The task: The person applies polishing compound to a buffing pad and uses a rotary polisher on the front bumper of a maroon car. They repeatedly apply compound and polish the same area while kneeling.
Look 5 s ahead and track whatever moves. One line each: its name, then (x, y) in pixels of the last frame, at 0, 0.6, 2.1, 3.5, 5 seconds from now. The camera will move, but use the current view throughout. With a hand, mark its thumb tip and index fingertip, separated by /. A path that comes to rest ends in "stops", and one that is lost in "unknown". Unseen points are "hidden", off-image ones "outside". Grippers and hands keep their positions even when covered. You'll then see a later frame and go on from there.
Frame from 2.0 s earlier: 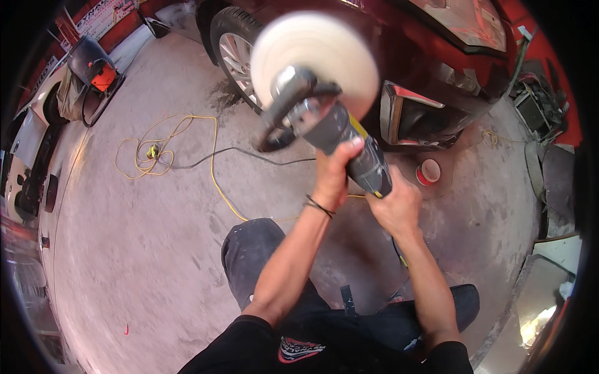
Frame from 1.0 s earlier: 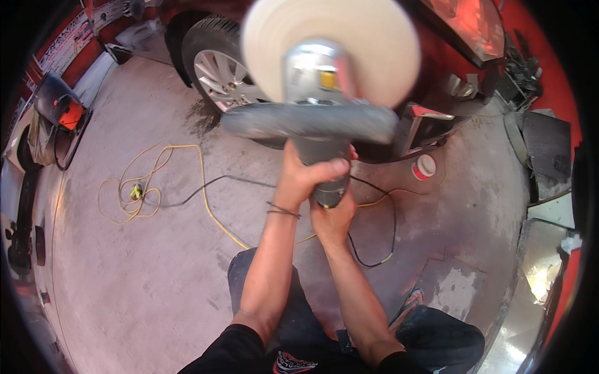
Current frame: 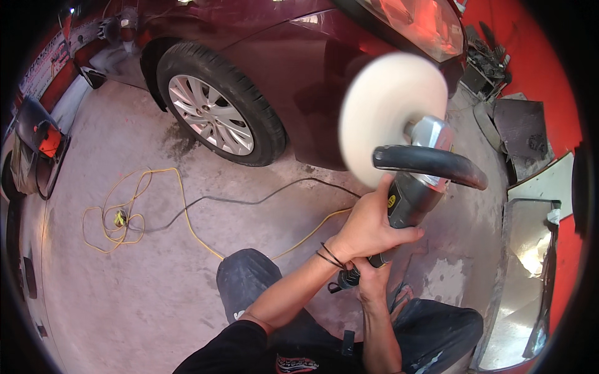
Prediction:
rotary polisher with white buffing pad: (419, 176) (321, 135) (391, 140) (240, 110) (319, 190)
left hand: (418, 229)/(398, 175) (389, 183)/(371, 150) (429, 199)/(411, 159) (274, 132)/(306, 128) (346, 222)/(343, 205)
right hand: (348, 253)/(358, 237) (348, 250)/(363, 224) (389, 248)/(398, 232) (318, 226)/(330, 200) (326, 247)/(335, 231)

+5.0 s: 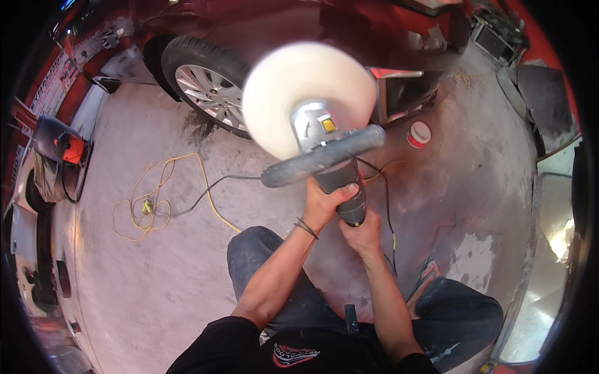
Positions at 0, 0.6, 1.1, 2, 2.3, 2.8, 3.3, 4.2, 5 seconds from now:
rotary polisher with white buffing pad: (328, 157) (306, 155) (332, 150) (336, 192) (350, 193) (384, 186) (410, 165) (443, 149) (445, 144)
left hand: (353, 188)/(351, 170) (347, 184)/(339, 162) (370, 185)/(357, 160) (353, 220)/(342, 203) (363, 221)/(351, 202) (394, 213)/(377, 194) (419, 188)/(401, 172) (453, 161)/(440, 165) (465, 154)/(447, 158)
right hand: (341, 218)/(350, 200) (327, 215)/(337, 196) (338, 216)/(347, 202) (314, 249)/(318, 243) (319, 251)/(320, 252) (348, 241)/(347, 241) (375, 211)/(373, 213) (439, 208)/(441, 213) (463, 202)/(462, 202)

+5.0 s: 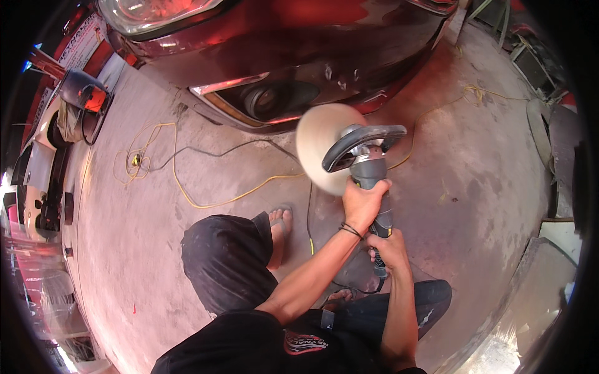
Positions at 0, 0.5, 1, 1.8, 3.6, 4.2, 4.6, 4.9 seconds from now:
rotary polisher with white buffing pad: (365, 161) (372, 157) (348, 161) (319, 156) (347, 138) (323, 105) (452, 53) (452, 51)
left hand: (386, 181)/(367, 178) (381, 187)/(352, 166) (363, 191)/(338, 169) (347, 194)/(337, 174) (363, 178)/(340, 150) (372, 149)/(347, 131) (489, 114)/(449, 87) (487, 112)/(448, 87)
right hand: (367, 238)/(367, 237) (339, 220)/(338, 221) (322, 226)/(323, 227) (322, 225)/(327, 214) (316, 207)/(322, 202) (345, 225)/(353, 209) (436, 194)/(437, 190) (435, 188)/(436, 182)

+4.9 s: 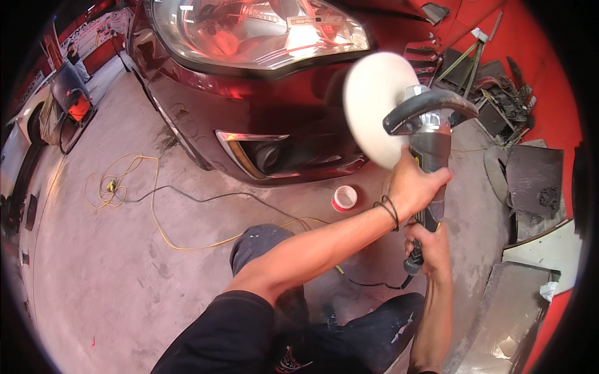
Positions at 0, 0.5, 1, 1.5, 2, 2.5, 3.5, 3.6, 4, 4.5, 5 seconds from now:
rotary polisher with white buffing pad: (427, 131) (314, 170) (368, 178) (329, 202) (311, 216) (337, 213) (396, 177) (396, 176) (375, 205) (364, 212) (373, 203)
left hand: (447, 171)/(420, 155) (361, 206)/(353, 195) (381, 216)/(372, 203) (346, 238)/(333, 224) (326, 249)/(316, 238) (344, 240)/(340, 239) (407, 196)/(403, 198) (406, 195)/(402, 198) (388, 226)/(383, 225) (374, 235)/(365, 233) (378, 227)/(362, 221)
right hand: (410, 227)/(410, 224) (341, 250)/(346, 229) (329, 245)/(328, 240) (304, 268)/(304, 261) (287, 279)/(286, 275) (317, 275)/(319, 274) (387, 230)/(388, 229) (385, 228)/(386, 228) (368, 263)/(369, 262) (351, 270)/(352, 270) (350, 257)/(350, 259)

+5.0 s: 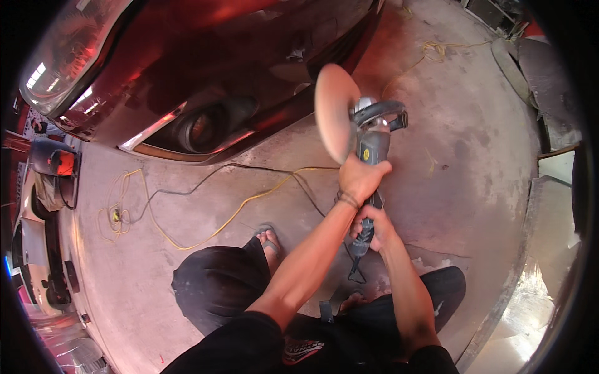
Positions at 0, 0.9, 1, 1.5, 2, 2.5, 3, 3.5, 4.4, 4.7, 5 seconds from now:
rotary polisher with white buffing pad: (371, 133) (350, 140) (349, 139) (299, 191) (261, 216) (313, 183) (317, 182) (235, 220) (154, 211) (176, 217) (132, 204)
left hand: (386, 165)/(364, 159) (354, 177)/(324, 163) (353, 179)/(321, 163) (311, 230)/(293, 213) (278, 250)/(286, 235) (327, 221)/(329, 207) (332, 216)/(321, 200) (246, 241)/(260, 227) (165, 231)/(187, 209) (187, 234)/(204, 218) (143, 227)/(158, 209)
right hand: (358, 213)/(359, 215) (312, 204)/(298, 200) (310, 205)/(296, 198) (281, 265)/(280, 265) (289, 276)/(295, 266) (321, 255)/(325, 254) (313, 251)/(317, 253) (280, 263)/(287, 251) (198, 260)/(219, 237) (217, 267)/(240, 249) (184, 259)/(200, 229)

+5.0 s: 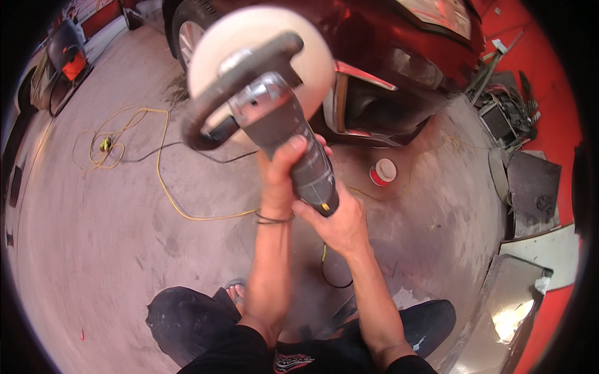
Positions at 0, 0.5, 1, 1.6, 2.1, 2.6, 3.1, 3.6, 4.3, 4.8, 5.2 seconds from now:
rotary polisher with white buffing pad: (269, 112) (365, 150) (409, 157) (296, 82) (393, 35) (411, 52) (451, 137) (412, 141) (260, 32) (296, 51) (291, 19)
left hand: (299, 141)/(312, 138) (393, 191)/(380, 170) (414, 194)/(392, 168) (328, 115)/(334, 123) (459, 103)/(427, 92) (464, 111)/(439, 94) (465, 185)/(452, 155) (427, 187)/(415, 155) (273, 56)/(297, 59) (314, 81)/(328, 75) (302, 34)/(340, 35)
right hand: (297, 207)/(320, 185) (333, 224)/(338, 208) (360, 206)/(352, 210) (333, 214)/(351, 197) (447, 186)/(439, 158) (454, 183)/(443, 164) (424, 213)/(425, 210) (355, 203)/(357, 200) (276, 146)/(294, 129) (311, 165)/(328, 149) (364, 127)/(374, 108)

